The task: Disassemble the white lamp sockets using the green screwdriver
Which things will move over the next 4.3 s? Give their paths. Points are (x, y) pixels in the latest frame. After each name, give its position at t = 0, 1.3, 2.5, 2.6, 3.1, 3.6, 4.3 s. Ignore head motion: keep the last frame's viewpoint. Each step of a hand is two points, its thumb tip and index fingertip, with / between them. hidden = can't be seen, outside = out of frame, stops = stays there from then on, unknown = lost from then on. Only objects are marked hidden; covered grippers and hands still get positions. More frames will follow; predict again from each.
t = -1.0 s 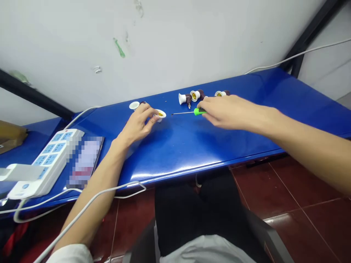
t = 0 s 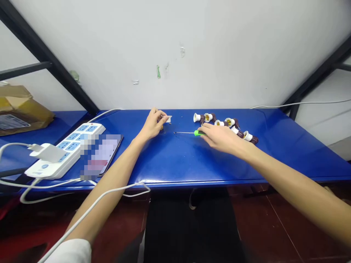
green screwdriver: (197, 133) (194, 116) (189, 126) (189, 124) (199, 116) (202, 113) (197, 114)
white socket shell: (168, 119) (184, 123) (181, 134) (180, 133) (172, 131) stops
white socket with brass thread: (197, 118) (197, 118) (197, 118) (197, 118) (196, 118) (198, 124) (180, 125)
brown socket plug base: (202, 119) (202, 119) (202, 119) (202, 119) hidden hidden (184, 133)
left hand: (168, 117)/(166, 119) (185, 130)/(184, 129) (185, 141)/(186, 131) (184, 138)/(183, 130) (176, 123)/(174, 119) (176, 122)/(176, 121) (182, 133)/(182, 121)
right hand: (203, 134)/(200, 133) (182, 128)/(192, 127) (180, 139)/(187, 134) (182, 138)/(186, 132) (196, 123)/(198, 120) (199, 121)/(201, 120) (181, 121)/(194, 121)

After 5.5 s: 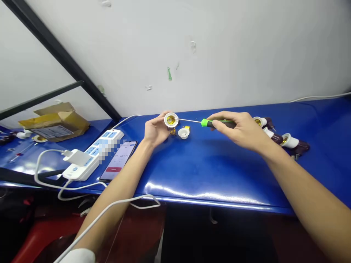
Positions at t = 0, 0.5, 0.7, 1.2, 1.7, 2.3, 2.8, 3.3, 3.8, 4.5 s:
green screwdriver: (205, 123) (201, 126) (201, 126) (203, 127) (206, 127) (211, 135) (213, 127) (213, 132) (213, 133) (212, 128)
white socket with brass thread: (171, 120) (174, 123) (174, 123) (180, 121) (181, 120) (184, 126) (184, 125) (185, 126) (186, 125) (184, 123)
brown socket plug base: (172, 130) (176, 132) (176, 132) (174, 128) (173, 122) (177, 125) (178, 124) (179, 125) (180, 124) (178, 122)
left hand: (167, 117)/(173, 115) (168, 118)/(175, 115) (168, 119)/(174, 114) (177, 118)/(178, 114) (180, 118)/(179, 117) (186, 121)/(184, 122) (185, 120)/(186, 121) (186, 122)/(186, 122) (186, 122)/(187, 122) (186, 119)/(185, 119)
right hand: (212, 123)/(206, 124) (210, 127)/(202, 128) (211, 127)/(203, 127) (210, 130)/(203, 127) (212, 132)/(208, 130) (207, 134)/(218, 146) (213, 132)/(213, 129) (215, 135)/(218, 136) (213, 137)/(215, 137) (215, 131)/(213, 132)

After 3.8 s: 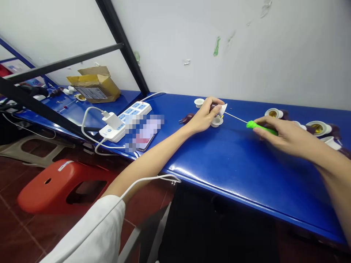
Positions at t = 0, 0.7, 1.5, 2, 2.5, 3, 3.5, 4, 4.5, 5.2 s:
green screwdriver: (251, 125) (252, 119) (254, 120) (253, 120) (253, 119) (252, 121) (253, 121) (254, 121) (254, 118) (265, 123)
white socket with brass thread: (223, 109) (222, 106) (222, 108) (221, 107) (220, 107) (222, 107) (222, 107) (221, 107) (221, 106) (210, 98)
brown socket plug base: (214, 107) (213, 104) (213, 105) (212, 104) (212, 104) (213, 104) (212, 104) (212, 104) (212, 105) (203, 105)
left hand: (222, 105)/(222, 106) (225, 101)/(221, 102) (224, 103)/(221, 104) (224, 103)/(221, 104) (223, 102)/(220, 103) (224, 103)/(221, 104) (224, 104)/(221, 103) (223, 104)/(221, 103) (223, 99)/(219, 102) (208, 93)/(212, 92)
right hand: (251, 129)/(251, 130) (256, 123)/(251, 123) (254, 126)/(253, 120) (254, 125)/(250, 124) (257, 126)/(252, 119) (256, 125)/(248, 124) (256, 127)/(252, 124) (257, 127)/(250, 124) (260, 125)/(251, 122) (273, 126)/(262, 123)

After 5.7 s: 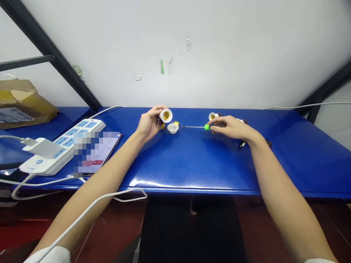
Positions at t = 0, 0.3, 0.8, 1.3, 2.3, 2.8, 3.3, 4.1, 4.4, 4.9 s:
green screwdriver: (207, 127) (206, 126) (206, 125) (207, 116) (196, 125) (198, 133) (200, 126) (196, 125) stops
white socket with brass thread: (166, 115) (167, 116) (167, 116) (166, 116) (171, 120) (175, 122) (175, 123) (172, 119) stops
brown socket plug base: (160, 121) (160, 122) (161, 122) (160, 122) (163, 123) (167, 125) (167, 124) (164, 123) stops
left hand: (163, 111)/(166, 110) (163, 111)/(167, 110) (164, 111)/(166, 110) (163, 112)/(166, 111) (170, 116)/(171, 115) (176, 118)/(176, 116) (177, 118)/(176, 117) (174, 115)/(172, 113) stops
right hand: (211, 129)/(206, 128) (210, 128)/(205, 128) (209, 127)/(204, 128) (208, 118)/(204, 117) (202, 127)/(195, 126) (196, 136)/(204, 147) (201, 129)/(198, 128) (200, 129)/(198, 127) (200, 126)/(197, 128) (199, 129)/(195, 127)

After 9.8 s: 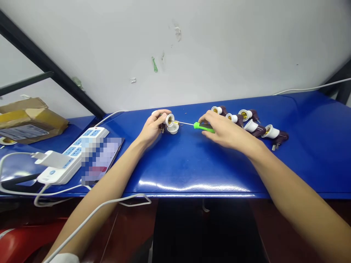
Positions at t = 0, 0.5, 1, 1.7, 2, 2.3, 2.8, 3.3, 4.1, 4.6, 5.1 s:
green screwdriver: (196, 126) (197, 127) (197, 129) (197, 130) (197, 130) (199, 125) (205, 124) (211, 110) (203, 113) (205, 115) (208, 114)
white socket with brass thread: (170, 119) (170, 120) (171, 120) (170, 120) (171, 121) (168, 119) (165, 117) (171, 121) (185, 137) (187, 147) (184, 153)
brown socket plug base: (162, 126) (163, 125) (163, 126) (163, 125) (163, 126) (162, 125) (159, 124) (163, 127) (176, 130) (171, 129) hidden
left hand: (171, 114)/(170, 114) (171, 114)/(171, 115) (172, 114)/(172, 115) (172, 114)/(171, 115) (173, 115)/(172, 115) (169, 113)/(169, 113) (166, 112)/(166, 112) (173, 113)/(174, 115) (187, 131)/(189, 125) (178, 133)/(180, 129) (180, 151)/(182, 137)
right hand: (202, 130)/(199, 128) (201, 129)/(199, 133) (201, 132)/(195, 130) (200, 133)/(193, 124) (198, 136)/(192, 124) (203, 128)/(196, 119) (208, 126)/(203, 121) (201, 120)/(206, 117) (191, 130)/(195, 124) (191, 130)/(198, 126) (193, 126)/(201, 124)

